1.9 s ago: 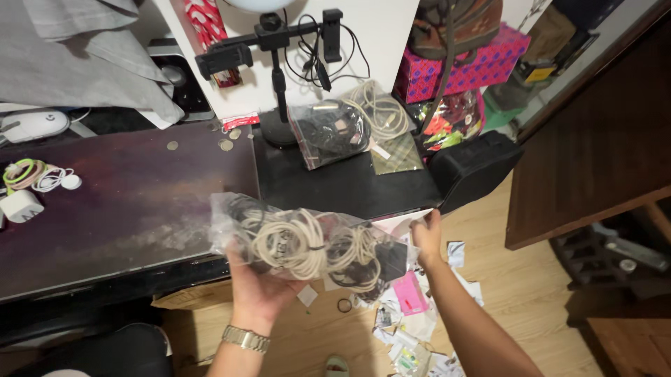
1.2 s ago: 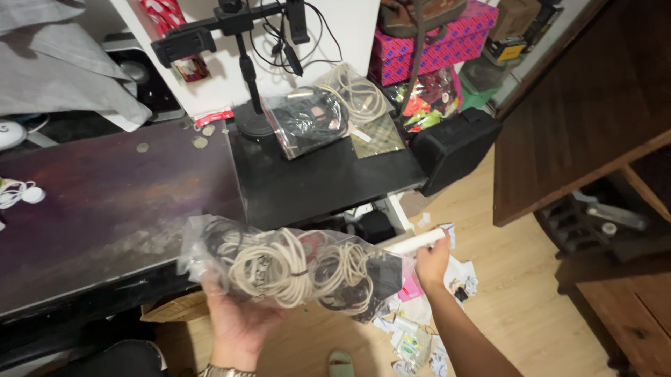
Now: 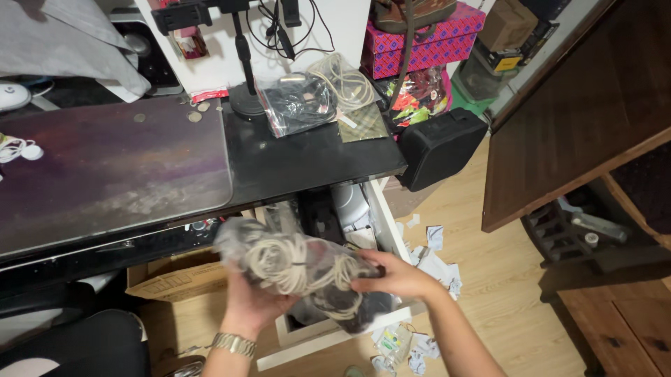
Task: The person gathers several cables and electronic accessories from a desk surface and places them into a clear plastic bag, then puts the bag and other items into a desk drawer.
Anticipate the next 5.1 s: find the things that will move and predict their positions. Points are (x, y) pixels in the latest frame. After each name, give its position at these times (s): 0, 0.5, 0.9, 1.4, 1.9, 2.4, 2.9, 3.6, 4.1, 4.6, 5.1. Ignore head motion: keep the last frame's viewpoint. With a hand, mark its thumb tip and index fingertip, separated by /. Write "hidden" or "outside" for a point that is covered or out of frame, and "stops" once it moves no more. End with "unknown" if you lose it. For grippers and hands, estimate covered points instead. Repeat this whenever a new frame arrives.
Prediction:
clear plastic bag of coiled white cables: (306, 272) (340, 259) (318, 264) (312, 270) (307, 270) (316, 265) (323, 240) (341, 221) stops
zip bag of black and beige cables: (317, 97) (317, 97) (317, 97) (317, 97) (317, 97) (317, 97) (317, 97) (317, 97) (332, 111) (326, 137) (327, 129)
black rectangular box device: (319, 213) (319, 213) (319, 213) (319, 213) (324, 215) (349, 221) (367, 230) (430, 214) (437, 75) (382, 83) (333, 80)
flat olive plaid packet: (362, 123) (362, 123) (362, 123) (362, 123) (362, 123) (362, 123) (362, 123) (362, 123) (362, 123) (376, 171) (377, 166)
left hand: (229, 249)/(284, 244) (289, 218)/(317, 229) (294, 213)/(269, 221) (321, 238)/(279, 223) (315, 243)/(282, 223) (325, 231)/(294, 209) (333, 214)/(298, 191) (377, 138)/(361, 127) (363, 119)/(365, 112) (356, 153)/(358, 140) (359, 148)/(358, 137)
right hand: (354, 282)/(351, 253) (367, 265)/(369, 251) (329, 283)/(341, 262) (343, 261)/(349, 265) (320, 233)/(343, 224) (354, 236)/(368, 230) (367, 236)/(371, 235) (460, 220)/(451, 211) (456, 83)/(447, 86) (403, 72)/(400, 81) (350, 73)/(361, 80)

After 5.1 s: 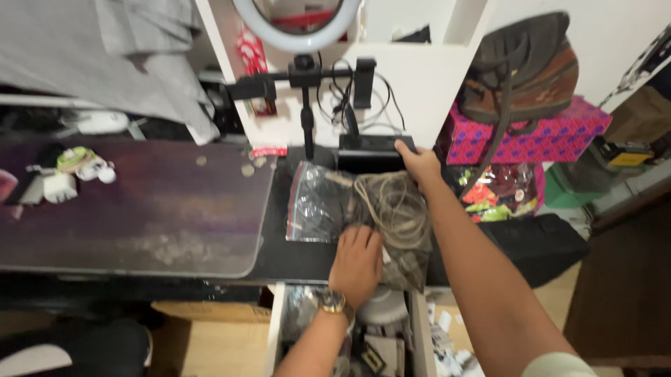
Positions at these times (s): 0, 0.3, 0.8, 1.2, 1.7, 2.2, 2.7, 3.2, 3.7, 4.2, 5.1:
clear plastic bag of coiled white cables: (302, 319) (302, 319) (329, 345) (332, 345) (338, 350) (354, 361) (351, 351) (335, 348) (328, 354) (334, 347) (325, 349)
left hand: (379, 252)/(380, 238) (372, 261)/(380, 249) (345, 323)/(316, 300) (336, 319)/(312, 284) (330, 313)/(328, 297) (339, 334)/(340, 329) (328, 320)/(317, 299) (321, 311)/(311, 294) (336, 317)/(305, 288) (343, 302)/(316, 270) (329, 323)/(319, 293)
right hand: (398, 146)/(412, 152) (422, 146)/(431, 146) (365, 326)/(370, 322) (346, 308)/(359, 292) (349, 302)/(369, 301) (377, 317)/(395, 318) (372, 315)/(399, 304) (346, 318)/(365, 290) (344, 311)/(336, 288) (343, 283)/(344, 272) (329, 315)/(341, 294)

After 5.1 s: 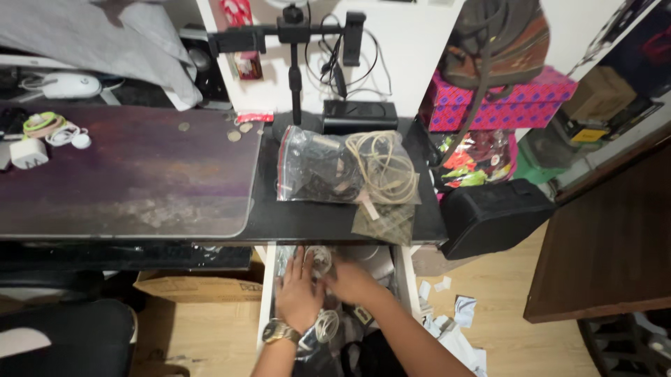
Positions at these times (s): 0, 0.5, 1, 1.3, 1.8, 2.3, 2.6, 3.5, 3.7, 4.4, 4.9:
zip bag of black and beige cables: (348, 167) (347, 175) (334, 198) (337, 272) (378, 327) (374, 330) (379, 311) (378, 324) (379, 316) (371, 311) (374, 303)
left hand: (324, 280)/(313, 254) (299, 196)/(274, 182) (280, 188)/(262, 183) (291, 207)/(283, 190) (366, 282)/(358, 259) (357, 264)/(346, 258) (356, 247)/(348, 246) outside/(330, 319) outside/(317, 319) outside/(333, 353) outside/(321, 343)
right hand: (321, 276)/(332, 258) (391, 177)/(407, 171) (384, 222)/(398, 191) (431, 303)/(385, 281) (406, 315)/(416, 303) (389, 324)/(404, 307) (401, 299)/(397, 286) outside/(347, 359) outside/(357, 361) outside/(352, 350) (381, 364)/(363, 346)

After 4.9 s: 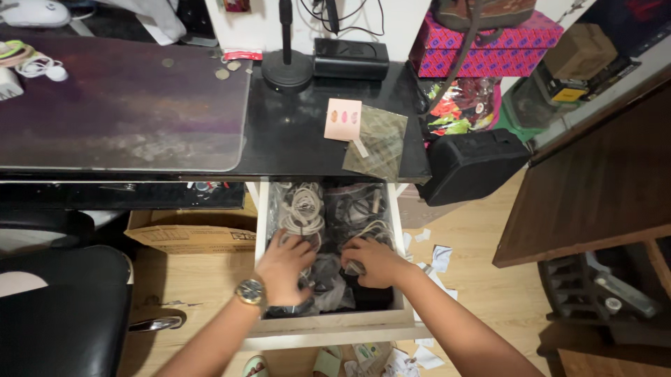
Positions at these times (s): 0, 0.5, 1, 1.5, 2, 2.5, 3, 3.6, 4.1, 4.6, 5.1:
clear plastic bag of coiled white cables: (299, 246) (299, 247) (306, 248) (306, 242) (302, 233) (305, 237) (308, 228) (305, 222) (307, 237) stops
black wristwatch: hidden hidden hidden hidden (326, 256) (390, 152) (342, 102) (348, 92) stops
left hand: (306, 291)/(311, 261) (300, 266)/(303, 269) (287, 245)/(294, 246) (290, 249)/(297, 248) (287, 249)/(289, 250) (311, 278)/(309, 276) (313, 271)/(310, 269) (312, 269)/(316, 266) (357, 278)/(360, 244) (350, 266)/(349, 258) (341, 273)/(351, 263)
right hand: (364, 281)/(348, 267) (335, 291)/(330, 269) (340, 295)/(335, 293) (325, 254)/(322, 249) (332, 268)/(324, 262) (400, 170)/(393, 167) (352, 102)/(347, 100) (380, 120)/(384, 111) (374, 284)/(365, 252) (378, 266)/(363, 248) (377, 250)/(377, 239)

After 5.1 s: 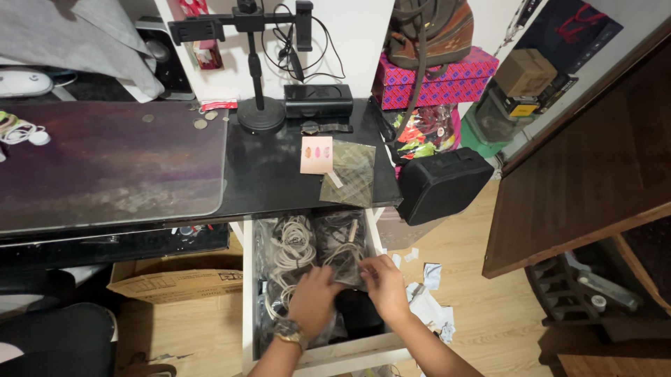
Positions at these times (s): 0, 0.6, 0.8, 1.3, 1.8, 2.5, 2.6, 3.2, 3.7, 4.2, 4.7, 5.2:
zip bag of black and beige cables: (343, 251) (341, 252) (342, 257) (340, 262) (340, 260) (345, 257) (343, 256) (357, 245) (357, 245) (357, 245) hidden hidden
white desk drawer: (320, 293) (320, 293) (320, 293) (320, 293) (320, 293) (320, 293) (320, 293) (321, 294) (313, 261) (313, 251) stops
small black cylindrical object: (348, 301) (344, 290) (332, 286) (351, 316) hidden hidden hidden hidden hidden hidden hidden hidden
left hand: (332, 301)/(341, 289) (332, 284)/(334, 278) (325, 281)/(325, 278) (351, 316)/(350, 304) (356, 301)/(354, 294) (336, 308)/(336, 300) (336, 308)/(334, 303) (323, 337)/(319, 325) (302, 283)/(304, 274) (293, 279)/(257, 258) (304, 270)/(260, 242) (300, 275)/(278, 236)
right hand: (364, 273)/(363, 262) (373, 298)/(366, 296) (368, 297)/(360, 294) (368, 283)/(368, 273) (363, 281)/(363, 272) (359, 281)/(348, 264) (364, 267)/(356, 257) (340, 374)/(336, 363) (326, 301)/(323, 286) (342, 287)/(351, 251) (348, 284)/(353, 240) (352, 281)/(348, 249)

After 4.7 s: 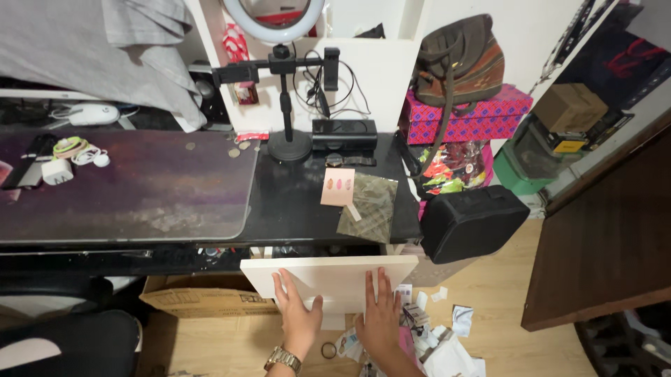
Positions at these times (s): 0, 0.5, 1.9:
white desk drawer: (329, 274) (332, 277) (198, 346)
left hand: (320, 298)/(278, 267) (315, 303)/(297, 262) outside
right hand: (363, 315)/(369, 270) (368, 313)/(365, 280) (54, 182)/(21, 109)

